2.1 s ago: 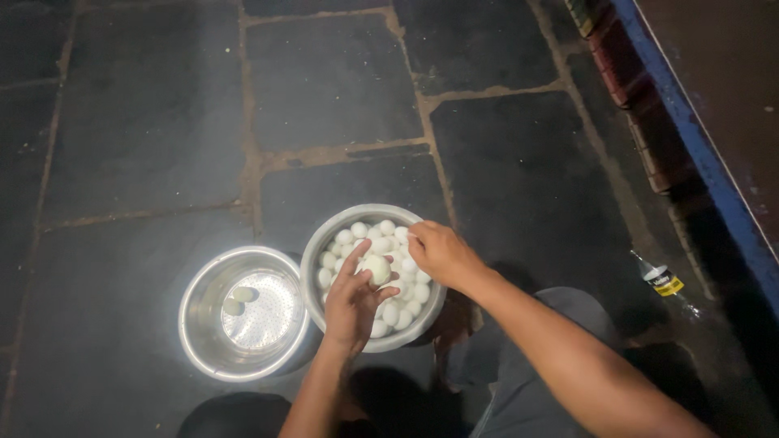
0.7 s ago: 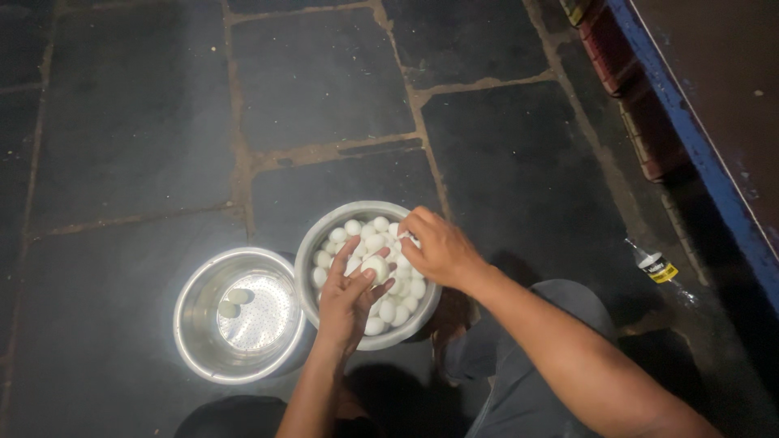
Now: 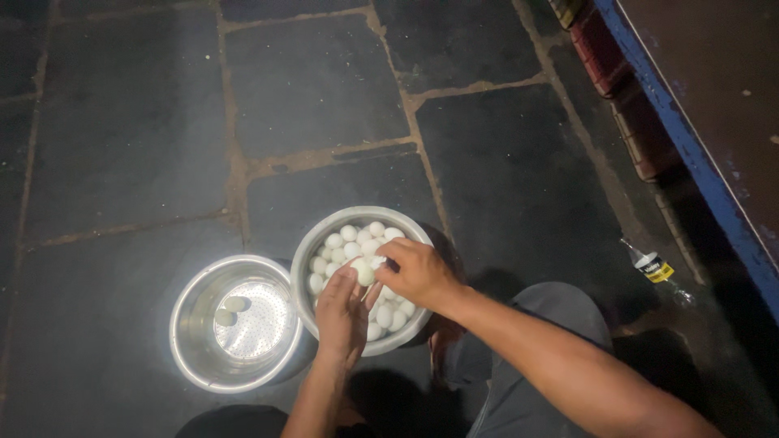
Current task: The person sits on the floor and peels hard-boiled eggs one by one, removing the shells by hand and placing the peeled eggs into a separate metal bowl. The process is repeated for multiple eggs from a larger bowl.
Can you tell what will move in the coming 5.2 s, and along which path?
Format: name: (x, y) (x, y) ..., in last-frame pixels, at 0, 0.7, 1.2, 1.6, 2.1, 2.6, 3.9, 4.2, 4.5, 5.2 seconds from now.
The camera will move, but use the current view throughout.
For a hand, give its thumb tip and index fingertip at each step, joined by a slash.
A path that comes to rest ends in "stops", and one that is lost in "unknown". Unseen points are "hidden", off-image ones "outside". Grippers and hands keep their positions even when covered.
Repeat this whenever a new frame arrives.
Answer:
left hand: (350, 272)/(361, 257) (360, 272)/(363, 256) (358, 279)/(335, 249) (361, 282)/(337, 246) (368, 282)/(340, 245) (367, 290)/(343, 242) (376, 285)/(343, 239) (374, 279)/(345, 245) (365, 278)/(338, 249) (371, 285)/(347, 248)
right hand: (380, 269)/(378, 255) (372, 268)/(374, 265) (383, 258)/(383, 254) (371, 273)/(364, 260) (378, 263)/(378, 258) (373, 270)/(370, 261) (374, 265)/(364, 264) (377, 261)/(369, 252) (377, 259)/(368, 250) (379, 274)/(374, 260)

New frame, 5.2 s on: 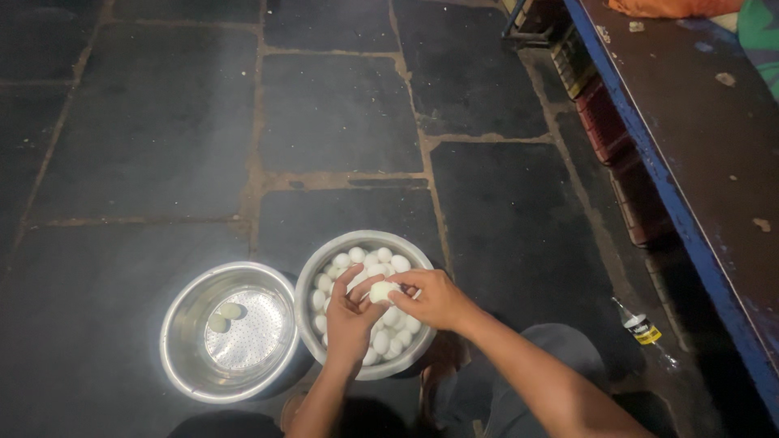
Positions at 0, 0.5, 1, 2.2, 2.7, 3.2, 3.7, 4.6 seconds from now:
white hard-boiled egg: (383, 292) (377, 292) (390, 315) (322, 338) (212, 321) stops
white hard-boiled egg: hidden hidden hidden hidden hidden (370, 291) (387, 305) (374, 308)
left hand: (384, 304)/(363, 267) (375, 301)/(358, 266) (384, 304)/(372, 290) (400, 356)/(392, 357) (383, 337)/(377, 338) (356, 283)/(371, 284) (378, 310)/(385, 289) (369, 307)/(365, 300)
right hand: (393, 295)/(388, 282) (402, 272)/(396, 267) (383, 297)/(376, 301) (328, 314)/(329, 330) (345, 316)/(342, 309) (369, 305)/(360, 280) (390, 329)/(389, 290) (388, 303)/(380, 297)

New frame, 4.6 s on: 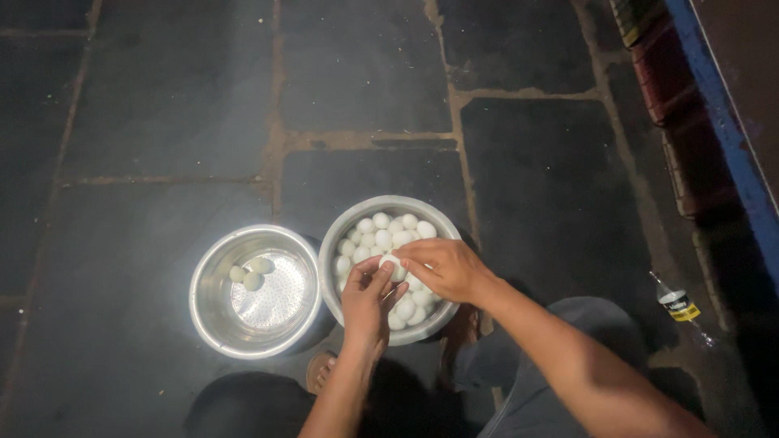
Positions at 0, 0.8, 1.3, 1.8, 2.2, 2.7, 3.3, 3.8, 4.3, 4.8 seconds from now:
left hand: (387, 266)/(382, 258) (384, 262)/(391, 253) (387, 263)/(400, 252) (399, 272)/(399, 251) (406, 274)/(393, 247) (408, 277)/(393, 248) (402, 276)/(405, 249) (398, 274)/(402, 250) (403, 273)/(392, 246) (408, 279)/(400, 248)
right hand: (406, 263)/(398, 256) (407, 262)/(407, 255) (410, 260)/(400, 253) (416, 253)/(408, 247) (413, 264)/(408, 258) (421, 254)/(412, 248) (420, 250)/(419, 246) (418, 248)/(411, 240) (412, 249)/(407, 241) (426, 240)/(425, 239)

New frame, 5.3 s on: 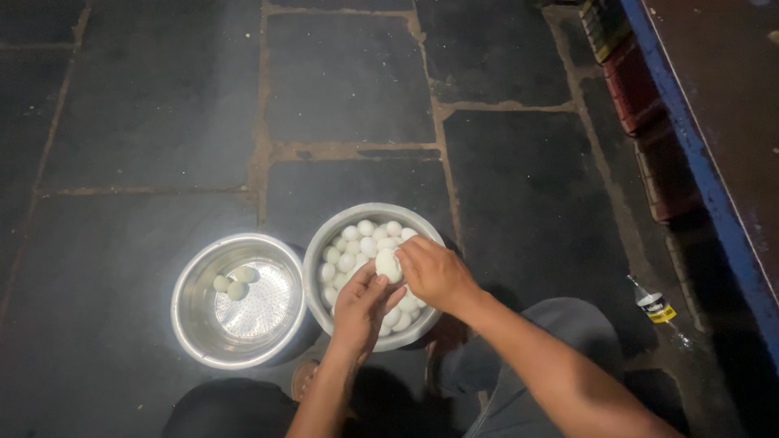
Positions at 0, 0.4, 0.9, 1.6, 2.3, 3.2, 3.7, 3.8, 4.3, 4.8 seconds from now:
white hard-boiled egg: (388, 265) (382, 272) (369, 268) (379, 268) (326, 274) (265, 265) stops
white hard-boiled egg: hidden hidden hidden hidden hidden (395, 304) (379, 250) (387, 255) (397, 270) (389, 273)
left hand: (383, 277)/(389, 258) (387, 281)/(385, 252) (380, 275)/(373, 248) (383, 275)/(375, 248) (319, 267)/(323, 261) (290, 266)/(287, 265) (363, 238)/(381, 252) (366, 242)/(387, 263) (385, 266)/(396, 249) (388, 268)/(383, 263)
right hand: (400, 255)/(401, 256) (411, 252)/(409, 252) (405, 250)/(402, 244) (396, 258)/(390, 248) (414, 282)/(405, 273) (391, 300)/(395, 297) (382, 277)/(381, 229) (397, 291)/(380, 243) (393, 285)/(391, 257) (403, 269)/(402, 263)

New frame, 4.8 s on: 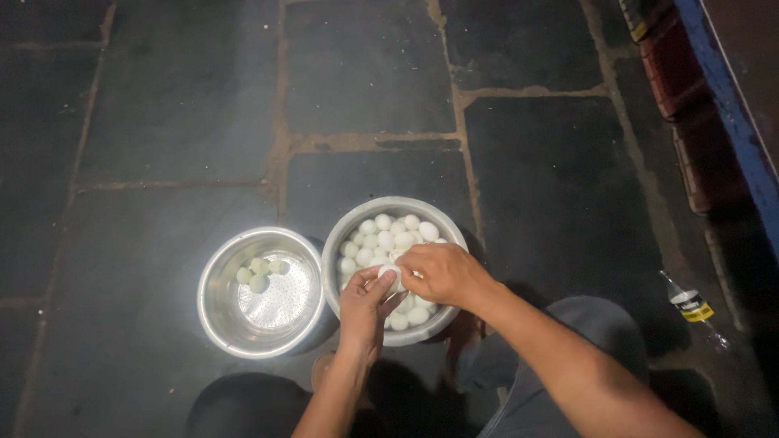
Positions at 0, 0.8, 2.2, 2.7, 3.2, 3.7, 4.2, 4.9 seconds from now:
white hard-boiled egg: (391, 277) (399, 280) (406, 280) (403, 264) (404, 265) (406, 266) (397, 265) (387, 264)
left hand: (389, 272)/(386, 266) (389, 274)/(397, 262) (401, 277)/(402, 268) (395, 269)/(399, 249) (406, 278)/(401, 249) (407, 279)/(405, 254) (404, 276)/(400, 254) (402, 278)/(388, 247)
right hand: (403, 273)/(402, 268) (410, 276)/(407, 268) (415, 267)/(407, 256) (422, 260)/(416, 249) (433, 236)/(433, 233) (414, 247)/(415, 250) (405, 259)/(410, 259) (437, 230)/(440, 221)

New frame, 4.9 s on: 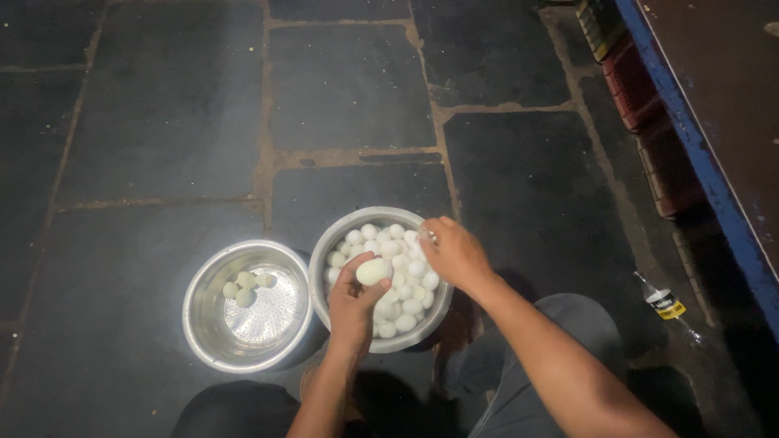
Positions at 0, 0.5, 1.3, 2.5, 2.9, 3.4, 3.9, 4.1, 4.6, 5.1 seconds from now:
white hard-boiled egg: (374, 271) (386, 268) (330, 290) (261, 292) stops
white hard-boiled egg: hidden hidden hidden (377, 279) (401, 277) (402, 274) (398, 280) (399, 279) (402, 278) (404, 270)
left hand: (389, 284)/(375, 255) (397, 283)/(377, 253) (305, 286)/(328, 281) (367, 277)/(375, 269) (378, 250)/(403, 257) (394, 274)/(401, 260) (401, 276)/(391, 273) (400, 279)/(394, 271) (400, 280)/(399, 265) (406, 283)/(401, 260)
right hand: (421, 237)/(424, 229) (396, 255)/(393, 253) (408, 312)/(414, 303) (377, 274)/(377, 271) (397, 307)/(388, 271) (400, 287)/(394, 258) (412, 275)/(406, 267) (410, 271)/(411, 267) (416, 271)/(413, 267) (416, 267)/(415, 262)

